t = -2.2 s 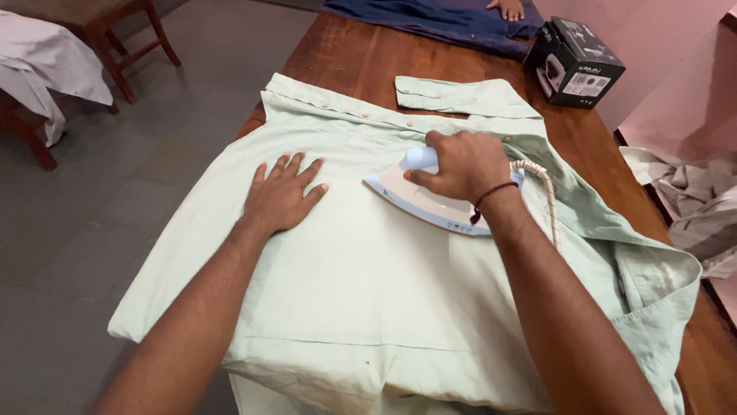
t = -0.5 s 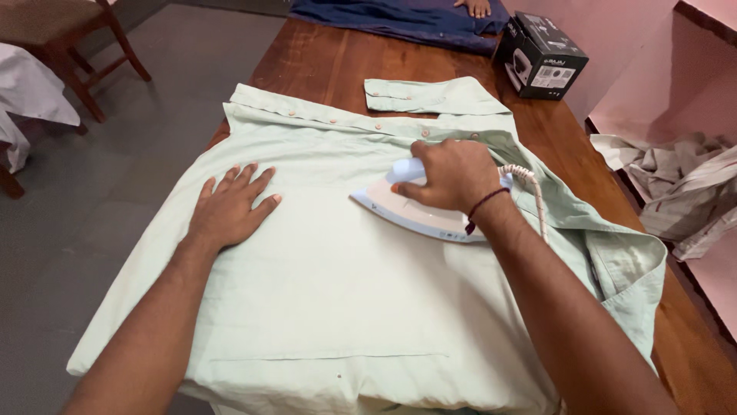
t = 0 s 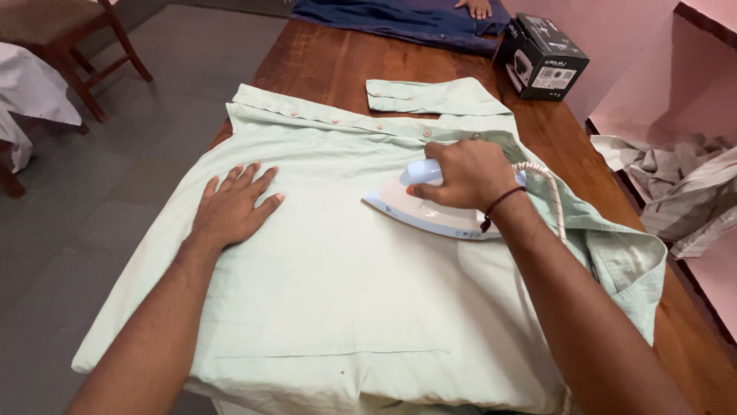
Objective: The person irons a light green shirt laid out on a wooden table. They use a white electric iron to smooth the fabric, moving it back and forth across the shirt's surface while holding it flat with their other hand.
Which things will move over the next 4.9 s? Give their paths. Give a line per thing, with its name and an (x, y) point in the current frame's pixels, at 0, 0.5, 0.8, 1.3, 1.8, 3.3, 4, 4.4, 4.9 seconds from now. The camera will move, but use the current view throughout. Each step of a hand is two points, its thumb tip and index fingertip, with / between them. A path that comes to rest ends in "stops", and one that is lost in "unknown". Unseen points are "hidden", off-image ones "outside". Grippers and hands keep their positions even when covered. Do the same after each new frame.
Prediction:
white and blue electric iron: (438, 207) (449, 207) (455, 198) (463, 219) (472, 197) (484, 221) (484, 218) (486, 230) (482, 214)
right hand: (411, 192)/(438, 167) (422, 192)/(447, 167) (429, 182)/(456, 162) (439, 206)/(462, 178) (446, 185)/(469, 158) (463, 208)/(490, 183) (464, 206)/(488, 180) (465, 217)/(489, 189) (451, 191)/(483, 175)

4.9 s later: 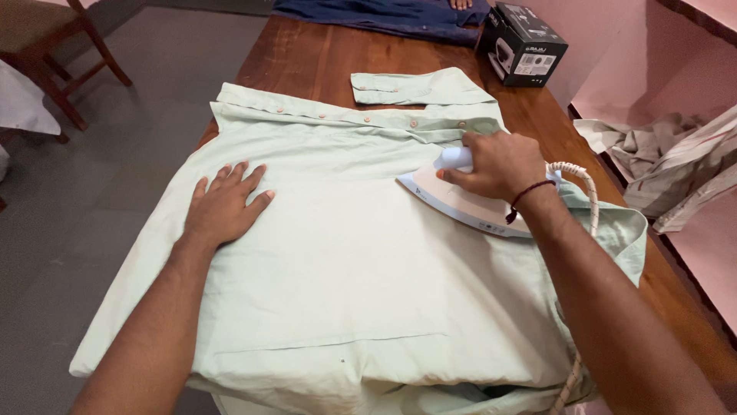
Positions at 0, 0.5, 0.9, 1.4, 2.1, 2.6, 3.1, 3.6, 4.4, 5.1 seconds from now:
white and blue electric iron: (472, 199) (461, 211) (497, 193) (492, 192) (476, 190) (456, 188) (460, 186) (471, 178) (464, 179) (402, 187)
left hand: (271, 195)/(261, 170) (366, 160)/(377, 145) (410, 142)/(423, 135) (368, 160)/(365, 138) (274, 176)/(258, 148) (275, 175)/(258, 146) (364, 146)/(378, 133) (392, 143)/(401, 129) (275, 176)/(259, 147) (267, 176)/(250, 148)
right hand: (440, 178)/(472, 160) (442, 198)/(467, 174) (462, 161)/(501, 151) (468, 159)/(499, 146) (454, 154)/(484, 140) (430, 155)/(459, 137) (434, 155)/(462, 135) (446, 141)/(472, 134) (438, 146)/(466, 130) (368, 155)/(398, 138)

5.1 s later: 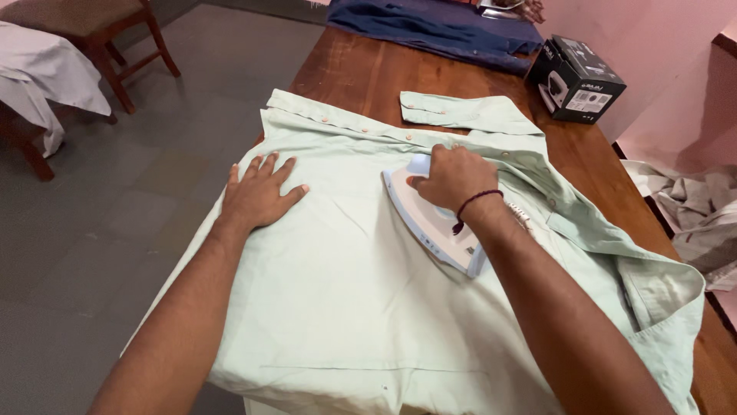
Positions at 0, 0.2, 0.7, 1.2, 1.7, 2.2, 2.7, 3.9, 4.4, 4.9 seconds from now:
white and blue electric iron: (440, 217) (442, 209) (446, 202) (445, 199) (435, 196) (434, 195) (417, 193) (379, 186) (364, 180) (362, 177)
left hand: (306, 189)/(292, 160) (306, 189)/(292, 159) (318, 183)/(314, 147) (365, 170)/(369, 151) (327, 179)/(311, 149) (294, 182)/(279, 153) (292, 182)/(278, 154) (288, 179)/(278, 155) (284, 177)/(275, 155) (279, 171)/(269, 153)
right hand: (410, 181)/(441, 167) (416, 174)/(445, 160) (420, 165)/(450, 149) (418, 162)/(447, 152) (411, 170)/(436, 150) (408, 164)/(433, 147) (389, 159)/(415, 147) (348, 153)/(374, 138) (335, 151)/(360, 136) (333, 145)/(357, 132)

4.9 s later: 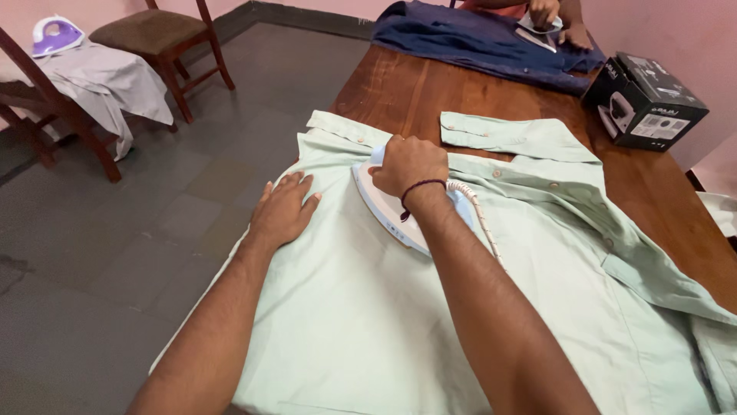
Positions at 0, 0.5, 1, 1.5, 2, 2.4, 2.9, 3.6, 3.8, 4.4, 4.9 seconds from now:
white and blue electric iron: (400, 207) (385, 215) (385, 213) (384, 209) (404, 226) (436, 237) (458, 237) (477, 254) (478, 252) (486, 277) (500, 294)
left hand: (317, 197)/(308, 177) (291, 191)/(297, 177) (286, 190)/(293, 177) (283, 191)/(292, 178) (311, 204)/(318, 183) (316, 208)/(322, 184) (336, 223)/(338, 197) (366, 228)/(361, 199) (359, 230)/(353, 197) (350, 227)/(345, 196) (351, 226)/(346, 196)
right hand: (372, 174)/(396, 161) (356, 188)/(379, 165) (355, 192)/(376, 164) (354, 179)/(380, 160) (375, 205)/(394, 177) (409, 212)/(432, 187) (434, 215)/(449, 182) (456, 236)/(469, 210) (458, 236)/(468, 210) (465, 260)/(475, 231) (481, 281)/(491, 251)

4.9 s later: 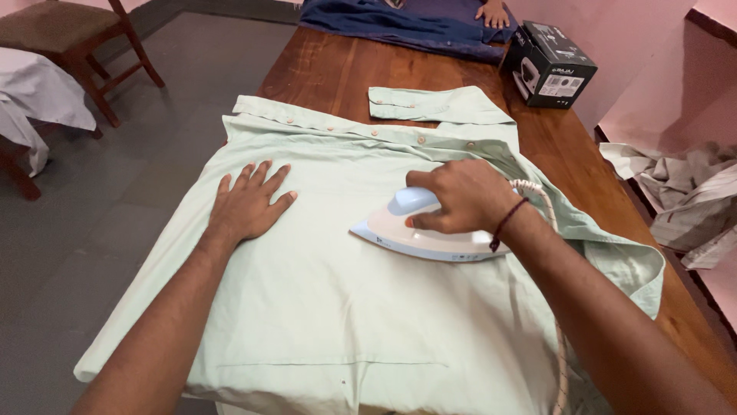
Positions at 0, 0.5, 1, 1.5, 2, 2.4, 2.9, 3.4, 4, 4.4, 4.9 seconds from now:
white and blue electric iron: (428, 233) (446, 217) (455, 231) (464, 217) (470, 212) (472, 226) (477, 256) (475, 217) (467, 263) (462, 292) (456, 253)
left hand: (294, 195)/(286, 167) (294, 195)/(285, 167) (295, 196)/(286, 167) (294, 197)/(285, 167) (293, 197)/(283, 170) (292, 198)/(283, 169) (292, 197)/(283, 170) (293, 197)/(284, 169) (294, 198)/(285, 170) (293, 198)/(285, 170) (291, 211)/(287, 177)
right hand: (411, 223)/(419, 197) (427, 206)/(436, 181) (437, 222)/(454, 195) (446, 209)/(463, 183) (451, 202)/(471, 181) (454, 217)/(472, 192) (461, 250)/(482, 224) (448, 201)/(471, 178) (449, 259)/(472, 233) (445, 295)/(462, 261) (429, 245)/(452, 221)

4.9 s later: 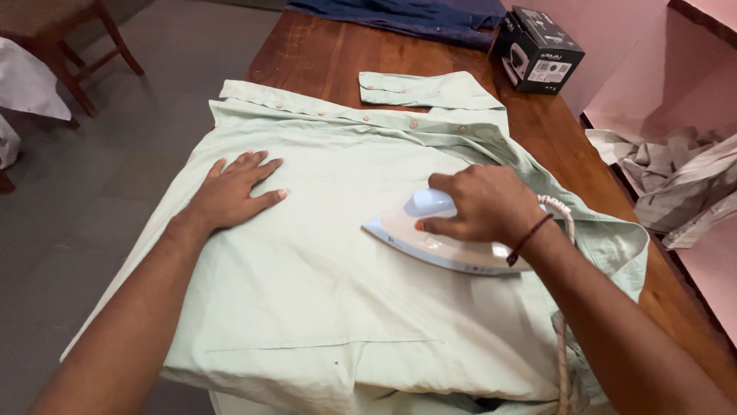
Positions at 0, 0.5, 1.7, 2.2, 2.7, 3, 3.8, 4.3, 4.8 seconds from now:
white and blue electric iron: (447, 237) (443, 217) (423, 246) (435, 165) (433, 171) (436, 154) stops
light green shirt: (351, 256) (351, 256) (351, 256) (351, 256) (351, 256) (350, 257) (347, 234) (355, 206) (361, 204)
left hand: (282, 195)/(277, 162) (276, 191)/(274, 165) (266, 186)/(265, 169) (268, 184)/(267, 166) (269, 180)/(260, 157) (271, 186)/(258, 155) (280, 151)/(267, 122) (295, 129)/(282, 103) (286, 120)/(282, 112)
right hand: (420, 227)/(443, 203) (418, 204)/(443, 182) (443, 253)/(430, 203) (451, 186)/(448, 171) (473, 204)/(455, 159) (490, 180)/(487, 155) (474, 162)/(486, 143) (474, 141)/(485, 123) (487, 135)/(491, 131)

